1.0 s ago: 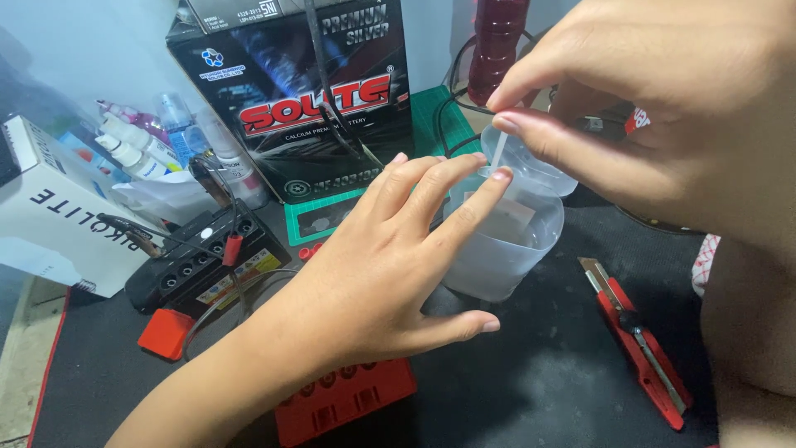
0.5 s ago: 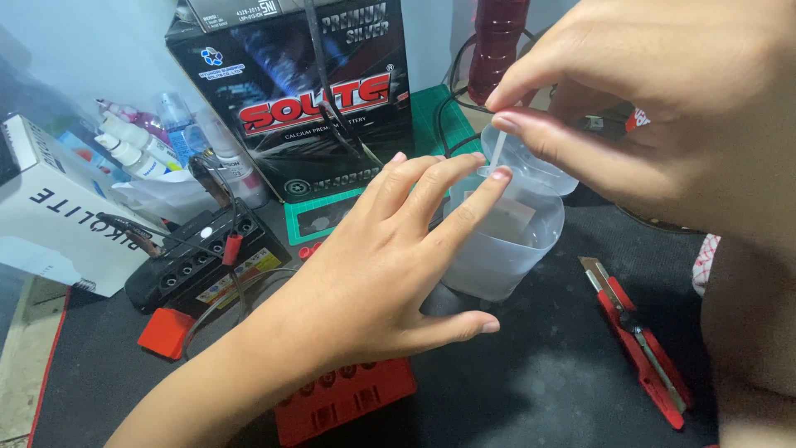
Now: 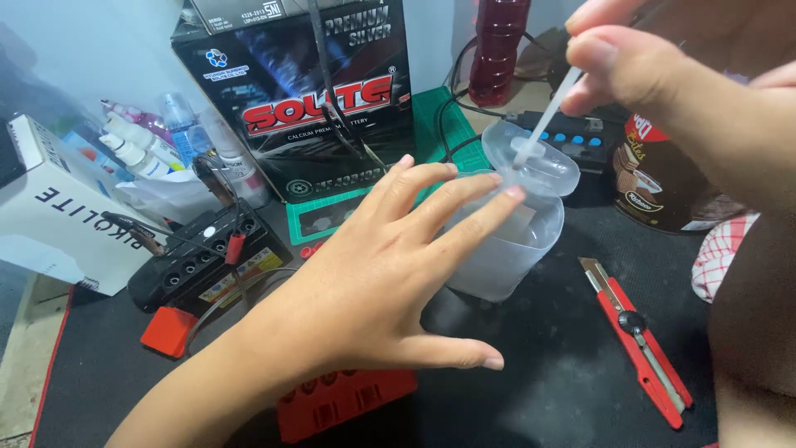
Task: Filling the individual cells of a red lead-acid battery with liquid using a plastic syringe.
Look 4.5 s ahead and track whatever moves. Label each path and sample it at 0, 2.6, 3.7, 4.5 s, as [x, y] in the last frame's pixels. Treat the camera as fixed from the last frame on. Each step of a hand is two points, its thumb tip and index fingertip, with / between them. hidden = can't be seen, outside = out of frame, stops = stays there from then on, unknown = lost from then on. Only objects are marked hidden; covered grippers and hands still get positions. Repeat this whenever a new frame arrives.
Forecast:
thin translucent plastic syringe: [556, 102] hidden [354, 351] [343, 358]
left hand: [500, 373]/[516, 198] outside/[313, 352] stops

